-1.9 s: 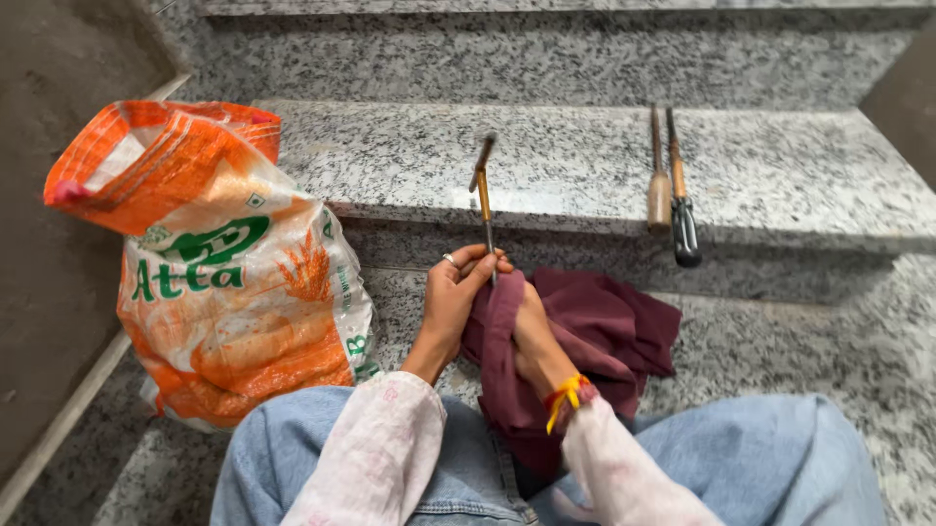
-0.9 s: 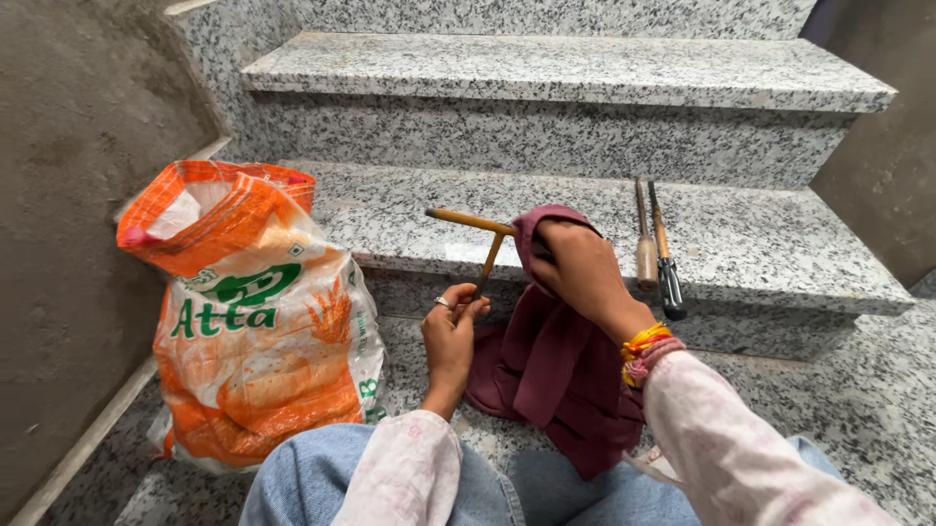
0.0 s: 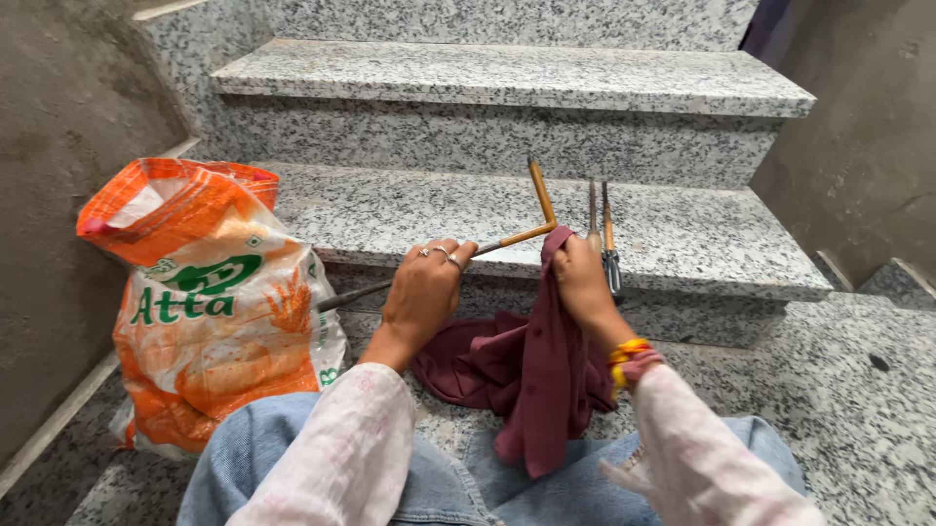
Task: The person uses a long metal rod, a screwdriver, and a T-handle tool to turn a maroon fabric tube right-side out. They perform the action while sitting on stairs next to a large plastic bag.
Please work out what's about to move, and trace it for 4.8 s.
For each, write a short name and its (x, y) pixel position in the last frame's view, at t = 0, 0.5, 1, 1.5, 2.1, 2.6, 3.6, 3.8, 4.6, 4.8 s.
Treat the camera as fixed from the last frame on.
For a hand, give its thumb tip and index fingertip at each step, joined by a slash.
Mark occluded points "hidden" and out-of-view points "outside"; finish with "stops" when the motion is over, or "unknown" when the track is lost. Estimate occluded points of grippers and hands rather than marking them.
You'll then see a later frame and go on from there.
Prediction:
yellow T-handle socket wrench: (468, 254) (479, 294) (466, 299) (452, 321) (449, 323) (432, 327) (452, 341) (459, 339) (492, 333) (429, 321)
maroon cloth: (529, 358) (539, 346) (526, 369) (526, 388) (517, 385) (520, 384) (520, 384) (517, 377) (518, 385) (525, 381)
left hand: (458, 264)/(471, 248) (467, 305)/(488, 282) (457, 306)/(464, 288) (458, 323)/(475, 321) (462, 334)/(471, 334) (440, 327)/(448, 332) (463, 345)/(471, 347) (472, 356)/(482, 356) (484, 364)/(496, 355) (440, 333)/(450, 325)
right hand: (551, 242)/(548, 261) (578, 239)/(570, 244) (592, 272)/(573, 271) (572, 321)/(552, 321) (578, 373)/(572, 373) (504, 429)/(499, 393) (528, 411)/(525, 375) (495, 426)/(502, 404) (494, 419)/(499, 410) (544, 396)/(530, 383)

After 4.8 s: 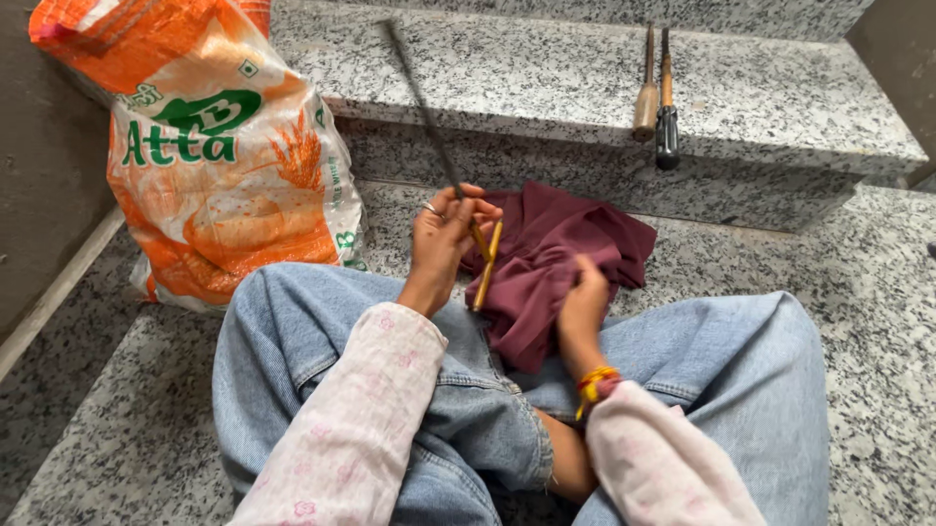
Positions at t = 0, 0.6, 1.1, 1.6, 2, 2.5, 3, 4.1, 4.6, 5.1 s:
yellow T-handle socket wrench: (458, 190) (448, 194) (473, 210) (469, 211) (482, 214) (485, 213) (496, 221) (477, 211) (485, 200) (592, 254)
maroon cloth: (553, 263) (552, 261) (552, 259) (548, 264) (550, 271) (553, 270) (561, 272) (573, 267) (571, 272) (584, 269)
left hand: (470, 204)/(480, 196) (449, 197)/(461, 189) (478, 211)/(487, 212) (474, 211)/(484, 215) (486, 216)/(495, 223) (489, 216)/(499, 219) (500, 219)/(509, 222) (482, 219)/(490, 220) (492, 216)/(503, 210) (573, 259)/(588, 243)
right hand: (571, 279)/(558, 265) (553, 268)/(531, 263) (579, 261)/(561, 258) (567, 266)/(549, 263) (544, 281)/(553, 268) (537, 289)/(526, 277) (567, 292)/(540, 286) (612, 264)/(605, 254) (645, 266)/(628, 255) (659, 250)/(662, 241)

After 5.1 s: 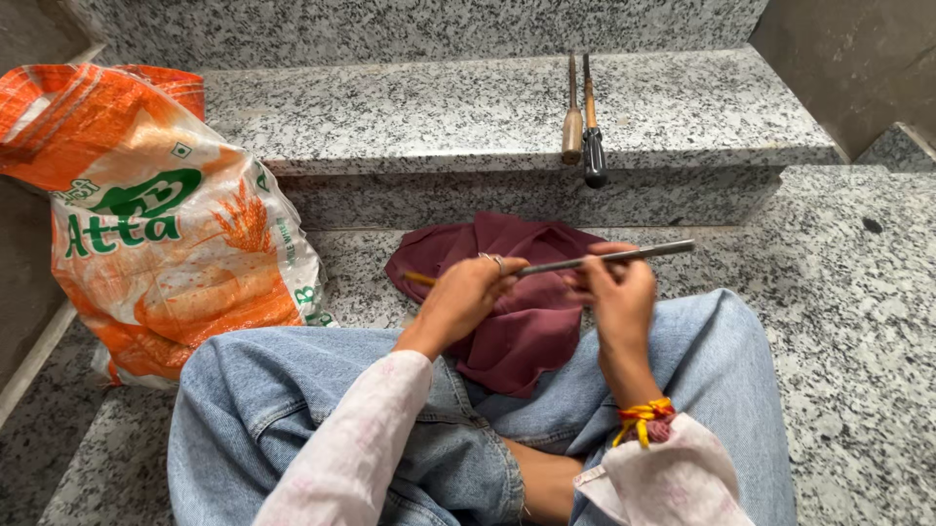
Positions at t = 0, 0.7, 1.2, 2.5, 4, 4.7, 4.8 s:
yellow T-handle socket wrench: (529, 270) (556, 218) (521, 232) (437, 265) (460, 261) (469, 250) (457, 259)
maroon cloth: (512, 295) (512, 295) (496, 285) (495, 279) (478, 280) stops
left hand: (511, 279)/(524, 261) (562, 364)/(555, 342) (418, 279)/(430, 266) (400, 251)/(413, 249) (347, 252)/(374, 244) (337, 238)/(346, 232) (348, 239)/(351, 229)
right hand: (591, 258)/(595, 248) (584, 272)/(583, 271) (545, 291)/(535, 300) (518, 320)/(513, 318) (541, 312)/(538, 310) (543, 305)/(540, 334) (535, 312)/(537, 340)

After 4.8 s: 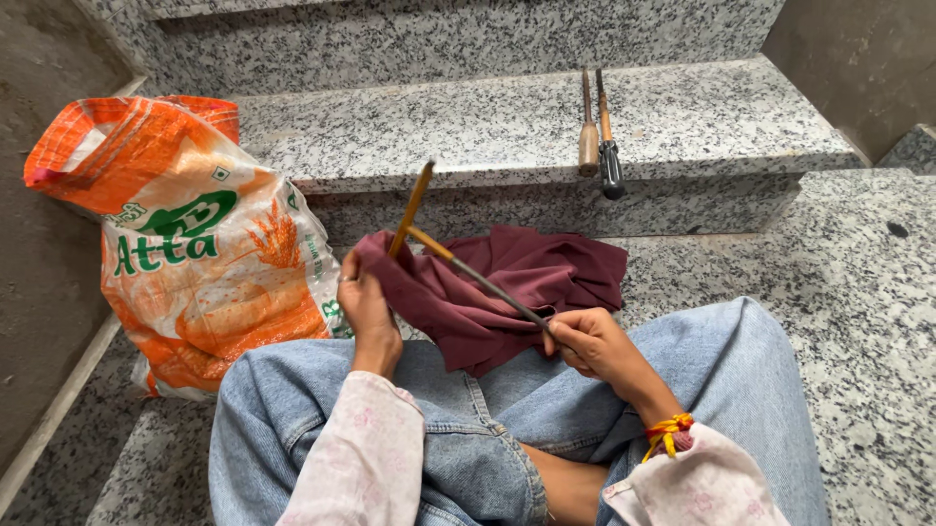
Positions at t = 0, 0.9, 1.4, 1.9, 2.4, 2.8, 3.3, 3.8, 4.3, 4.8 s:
yellow T-handle socket wrench: (471, 273) (476, 280) (467, 282) (444, 309) (453, 270) (443, 284) (451, 275) (466, 265) (477, 263) (534, 315)
maroon cloth: (490, 292) (499, 292) (487, 293) (498, 291) (514, 293) (509, 292) (517, 291) (514, 293) (512, 297) (505, 298)
left hand: (363, 255)/(365, 245) (400, 251)/(399, 233) (363, 266)/(384, 261) (386, 259)/(404, 250) (454, 272)/(473, 281) (402, 261)/(419, 260) (425, 268)/(439, 263) (477, 282)/(489, 281) (475, 285)/(485, 280) (518, 333)/(523, 328)
right hand: (551, 325)/(553, 353) (553, 338)/(555, 359) (542, 338)/(549, 361) (508, 354)/(516, 376) (511, 339)/(516, 362) (517, 347)/(516, 360) (515, 337)/(513, 355) (524, 328)/(515, 351) (579, 304)/(571, 281) (581, 290)/(597, 249)

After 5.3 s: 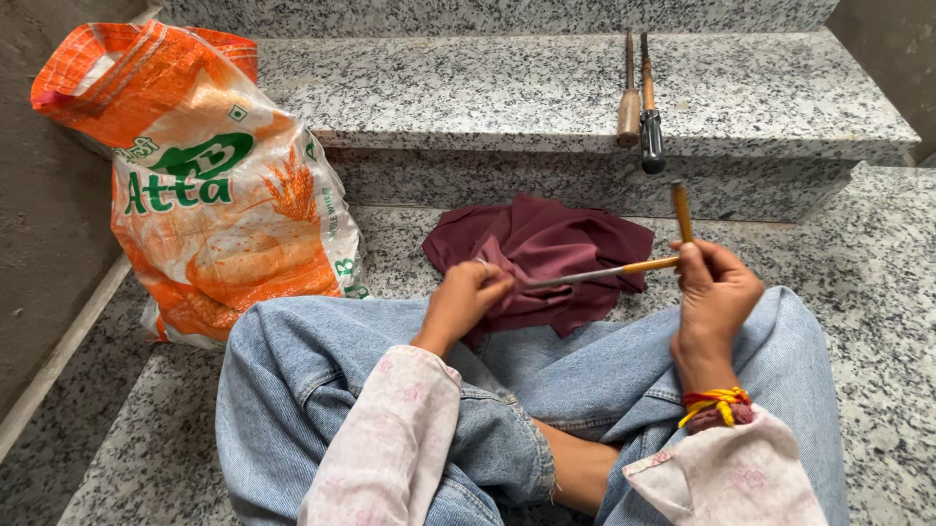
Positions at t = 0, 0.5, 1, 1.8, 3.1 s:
yellow T-handle socket wrench: (588, 276) (605, 236) (540, 265) (583, 233) (545, 266)
maroon cloth: (535, 263) (524, 265) (516, 262) (530, 237) (513, 261)
left hand: (512, 288)/(505, 289) (418, 237)/(430, 232) (403, 229)/(414, 221) (471, 121)/(480, 131) (408, 228)/(413, 225)
right hand: (684, 244)/(681, 240) (716, 257)/(700, 264) (627, 282)/(613, 284) (649, 268)/(641, 272) (625, 277)/(608, 277)

